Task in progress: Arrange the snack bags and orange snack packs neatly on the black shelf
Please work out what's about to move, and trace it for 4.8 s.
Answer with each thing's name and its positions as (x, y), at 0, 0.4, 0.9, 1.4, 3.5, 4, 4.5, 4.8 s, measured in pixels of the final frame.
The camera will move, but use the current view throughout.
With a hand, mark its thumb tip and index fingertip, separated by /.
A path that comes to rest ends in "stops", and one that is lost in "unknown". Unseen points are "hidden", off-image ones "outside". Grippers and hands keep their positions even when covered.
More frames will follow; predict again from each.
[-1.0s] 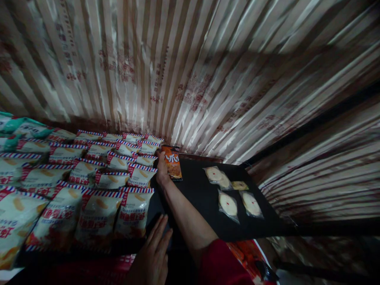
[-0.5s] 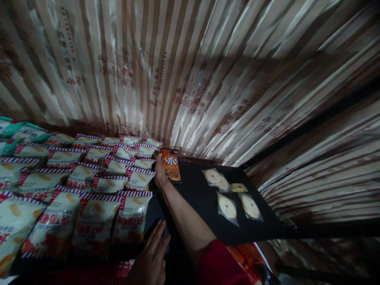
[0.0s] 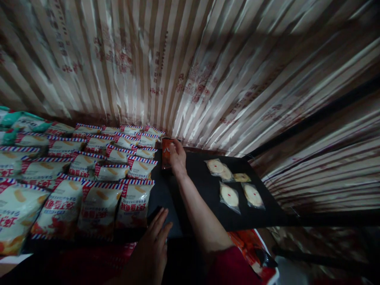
orange snack pack: (171, 153) (169, 152) (164, 148) (162, 149) hidden (163, 151) stops
left hand: (157, 242)/(173, 222) (159, 249)/(175, 229) (159, 252)/(175, 231) (159, 251)/(173, 231) (162, 255)/(176, 243) (163, 259)/(177, 249) (162, 267)/(177, 256) (159, 263)/(173, 256)

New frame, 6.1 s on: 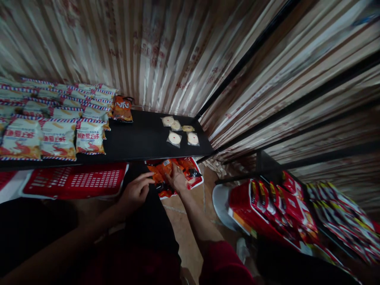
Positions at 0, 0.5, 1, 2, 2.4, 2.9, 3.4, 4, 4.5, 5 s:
orange snack pack: hidden (167, 173) (174, 178) (134, 160) (127, 160) (124, 172) (113, 161) (118, 157) (110, 156) (103, 168)
left hand: (146, 184)/(154, 184) (168, 188)/(176, 185) (164, 185)/(162, 173) (136, 161)/(134, 156) (128, 160)/(125, 155) (120, 173)/(124, 169) (95, 160)/(97, 157) (108, 161)/(106, 157) (95, 157)/(94, 150) (87, 162)/(93, 155)
right hand: (167, 173)/(173, 163) (171, 175)/(172, 163) (177, 176)/(180, 165) (137, 159)/(143, 149) (133, 157)/(138, 150) (131, 166)/(127, 168) (125, 154)/(125, 157) (131, 158)/(133, 158) (133, 159)/(131, 160) (127, 165)/(119, 165)

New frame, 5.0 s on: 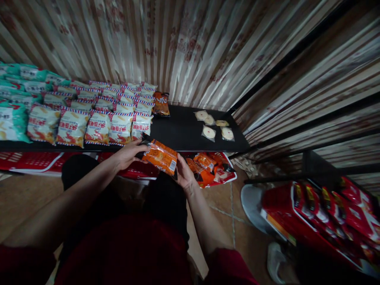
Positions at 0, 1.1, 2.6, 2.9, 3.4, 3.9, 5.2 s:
orange snack pack: (159, 156) (172, 150) (165, 139) (163, 141) (164, 143) (172, 141) (174, 130)
left hand: (153, 149)/(153, 145) (165, 144)/(157, 134) (170, 141)/(168, 140) (169, 143)/(164, 142) (167, 139)/(165, 139) (174, 139)/(171, 140) (170, 139)/(163, 132)
right hand: (175, 155)/(168, 155) (179, 156)/(179, 152) (164, 166)/(163, 147) (159, 172)/(158, 152) (174, 153)/(175, 148) (176, 153)/(177, 147) (179, 136)/(178, 134)

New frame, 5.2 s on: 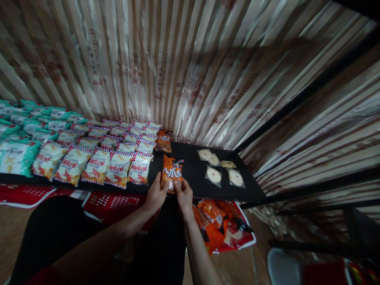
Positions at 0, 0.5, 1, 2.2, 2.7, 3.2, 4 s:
orange snack pack: (172, 173) (171, 160) (170, 151) (167, 145) (167, 146) (167, 147) (164, 151)
left hand: (167, 183)/(161, 173) (167, 178)/(164, 166) (167, 171)/(165, 161) (165, 164)/(163, 157) (165, 165)/(164, 157) (167, 167)/(165, 159) (190, 213)/(192, 206)
right hand: (176, 181)/(177, 176) (174, 164)/(175, 162) (173, 156)/(174, 153) (169, 152)/(172, 148) (168, 153)/(173, 149) (170, 155)/(176, 150) (205, 200)/(204, 192)

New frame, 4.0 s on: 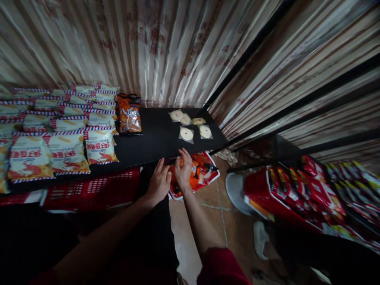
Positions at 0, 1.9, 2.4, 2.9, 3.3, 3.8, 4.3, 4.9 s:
orange snack pack: hidden (180, 178) (186, 178) (184, 177) (185, 182) (184, 188) (178, 182) (165, 175)
left hand: (167, 173)/(169, 166) (186, 195)/(181, 176) (182, 183)/(176, 174) (184, 181)/(180, 176) (188, 186)/(183, 178) (185, 188)/(183, 182) (180, 186)/(178, 175) (153, 173)/(154, 168)
right hand: (179, 157)/(178, 151) (187, 183)/(183, 181) (187, 187)/(185, 182) (183, 190)/(188, 180) (184, 196)/(191, 184) (198, 188)/(193, 181) (185, 183)/(177, 181) (170, 177)/(168, 172)

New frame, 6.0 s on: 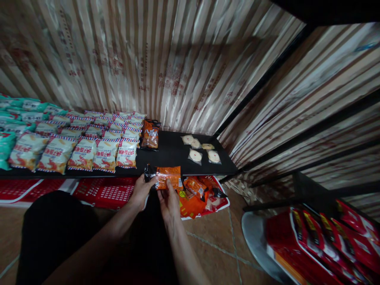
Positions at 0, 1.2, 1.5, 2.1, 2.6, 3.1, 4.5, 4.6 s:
orange snack pack: (164, 177) (157, 183) (157, 183) (159, 183) (164, 179) (163, 179) (164, 170) (164, 171)
left hand: (160, 176)/(155, 174) (153, 176)/(152, 174) (154, 176)/(153, 174) (155, 171)/(151, 167) (155, 171)/(143, 166) (157, 172)/(154, 170) (154, 166)/(155, 167) (154, 166)/(156, 167)

